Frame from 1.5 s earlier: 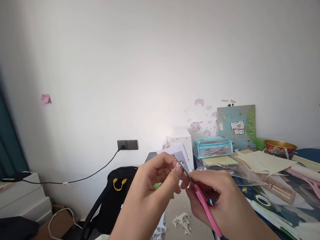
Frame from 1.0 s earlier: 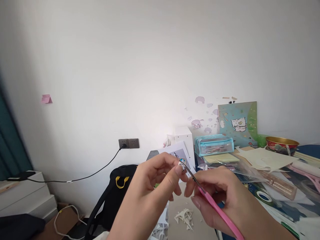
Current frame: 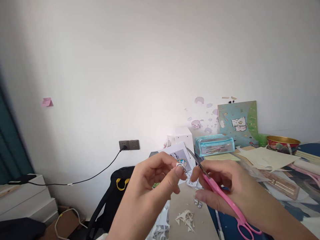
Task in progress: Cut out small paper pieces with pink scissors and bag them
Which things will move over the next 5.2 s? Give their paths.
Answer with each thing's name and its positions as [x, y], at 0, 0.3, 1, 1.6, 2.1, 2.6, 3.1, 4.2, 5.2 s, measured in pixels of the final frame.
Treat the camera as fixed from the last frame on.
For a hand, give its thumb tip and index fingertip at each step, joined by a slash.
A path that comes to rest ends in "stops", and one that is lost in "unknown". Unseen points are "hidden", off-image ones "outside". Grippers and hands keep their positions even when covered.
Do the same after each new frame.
pink curved-blade scissors: [211, 181] [209, 177] [185, 164] [202, 187] [223, 167] [219, 170] [233, 193] [223, 194] [221, 192]
small printed paper cutout: [182, 165] [183, 164] [173, 148] [192, 166] [195, 173] [199, 172] [185, 166] stops
left hand: [186, 166]/[183, 179] [187, 166]/[188, 176] [176, 149]/[177, 156] [195, 165]/[198, 175] [200, 174]/[199, 187] [201, 175]/[200, 185] [188, 167]/[188, 176] [186, 164]/[182, 179] [185, 163]/[182, 178]
right hand: [193, 200]/[196, 192] [195, 186]/[199, 181] [220, 157]/[210, 160] [220, 206]/[201, 213] [203, 169]/[207, 167] [199, 172]/[207, 172] [223, 219]/[216, 212] [209, 206]/[202, 209] [210, 207]/[202, 207]

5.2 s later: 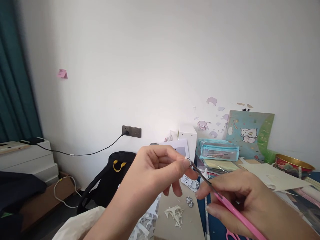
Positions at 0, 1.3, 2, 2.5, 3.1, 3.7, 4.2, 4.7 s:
pink curved-blade scissors: [222, 199] [220, 198] [221, 184] [226, 188] [223, 181] [233, 176] [231, 176] [236, 166]
small printed paper cutout: [190, 163] [186, 160] [187, 165] [200, 179] [201, 170] [202, 173] [204, 177] [203, 179]
left hand: [194, 160]/[187, 175] [190, 160]/[184, 171] [192, 162]/[186, 173] [211, 184]/[200, 187] [207, 169]/[200, 181] [205, 170]/[202, 182] [208, 175]/[205, 186] [206, 177]/[204, 188]
right hand: [207, 212]/[198, 209] [202, 201]/[199, 204] [201, 188]/[201, 187] [206, 184]/[200, 181] [202, 180]/[207, 174] [221, 184]/[216, 170] [229, 185]/[227, 182] [219, 169]/[211, 167]

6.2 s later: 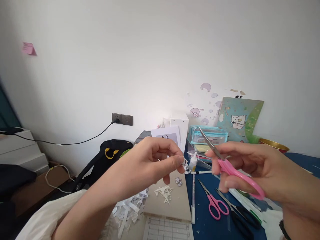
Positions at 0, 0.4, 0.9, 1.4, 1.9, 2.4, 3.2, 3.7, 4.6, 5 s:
pink curved-blade scissors: [227, 167] [245, 196] [249, 207] [247, 205] [247, 205] [247, 204] [244, 202] [248, 201] [247, 201] [244, 201]
small printed paper cutout: [185, 163] [181, 173] [197, 191] [197, 191] [197, 191] [196, 190] [196, 186] [197, 185] stops
left hand: [188, 160]/[184, 172] [183, 173]/[179, 179] [202, 192]/[194, 196] [205, 190]/[194, 196] [205, 190]/[193, 196] [201, 188]/[193, 195] [204, 183]/[194, 191] [204, 184]/[195, 192] [206, 183]/[195, 191] [205, 181]/[194, 190]
right hand: [217, 183]/[206, 158] outside/[228, 219] [247, 228]/[234, 231] [245, 223]/[235, 228] [243, 219]/[238, 232] [244, 217]/[235, 231] [238, 217]/[234, 222] [243, 217]/[239, 225] [238, 215]/[234, 225] [237, 209]/[234, 218]

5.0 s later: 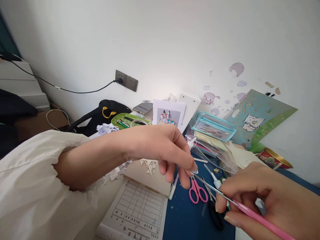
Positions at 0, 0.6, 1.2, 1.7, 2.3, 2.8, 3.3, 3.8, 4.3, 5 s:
pink curved-blade scissors: [241, 207] [243, 208] [246, 205] [245, 205] [243, 207] [232, 159] [216, 138] hidden hidden hidden
small printed paper cutout: [194, 172] [195, 166] [197, 169] [199, 170] [198, 172] [189, 153] [192, 131] hidden hidden hidden
left hand: [208, 173]/[188, 179] [208, 167]/[193, 175] [209, 170]/[194, 176] [210, 173]/[191, 178] [203, 170]/[193, 180] [190, 153]/[188, 163] [183, 126]/[175, 135] unknown
right hand: [227, 210]/[221, 218] [234, 216]/[224, 221] [234, 214]/[228, 224] [233, 211]/[225, 225] [228, 210]/[226, 223] [208, 161]/[214, 161] [194, 131]/[197, 133] unknown

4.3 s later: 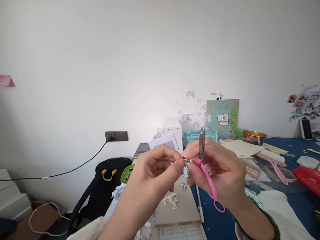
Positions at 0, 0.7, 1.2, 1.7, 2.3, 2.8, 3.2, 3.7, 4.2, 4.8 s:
pink curved-blade scissors: [204, 167] [206, 156] [207, 163] [208, 177] [207, 182] [207, 183] [204, 181] [210, 167] [207, 167] [211, 159]
small printed paper cutout: [186, 161] [182, 155] [184, 161] [175, 158] [179, 162] [181, 162] [180, 162] [186, 166] [186, 161] [189, 169]
left hand: [187, 158]/[183, 170] [182, 158]/[186, 168] [189, 160]/[187, 170] [180, 158]/[180, 169] [183, 163]/[177, 172] [182, 162]/[178, 173] [183, 161]/[180, 175] [190, 163]/[184, 176] [190, 158]/[192, 173] [191, 168]/[186, 176]
right hand: [186, 164]/[185, 161] [186, 157]/[186, 152] [184, 162]/[186, 157] [191, 190]/[189, 183] [194, 197]/[189, 191] [194, 196]/[193, 193] [193, 188]/[201, 191] [190, 174]/[190, 165] [188, 167]/[191, 165] [191, 162]/[194, 160]

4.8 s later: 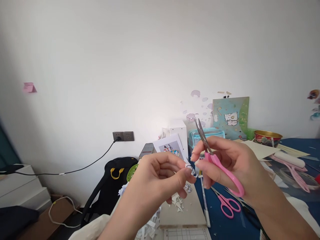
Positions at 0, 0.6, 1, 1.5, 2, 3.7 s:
pink curved-blade scissors: [214, 160] [206, 156] [209, 157] [210, 163] [215, 170] [184, 164]
small printed paper cutout: [191, 170] [187, 161] [189, 162] [183, 164] [182, 163] [178, 151]
left hand: [194, 169]/[188, 178] [189, 158]/[189, 169] [191, 160]/[191, 171] [180, 164]/[182, 173] [179, 162]/[179, 172] [179, 150]/[180, 161]
right hand: [193, 163]/[197, 161] [187, 157]/[191, 157] [190, 157]/[192, 157] [206, 182]/[190, 153] [209, 189]/[195, 161] [185, 164]/[178, 172]

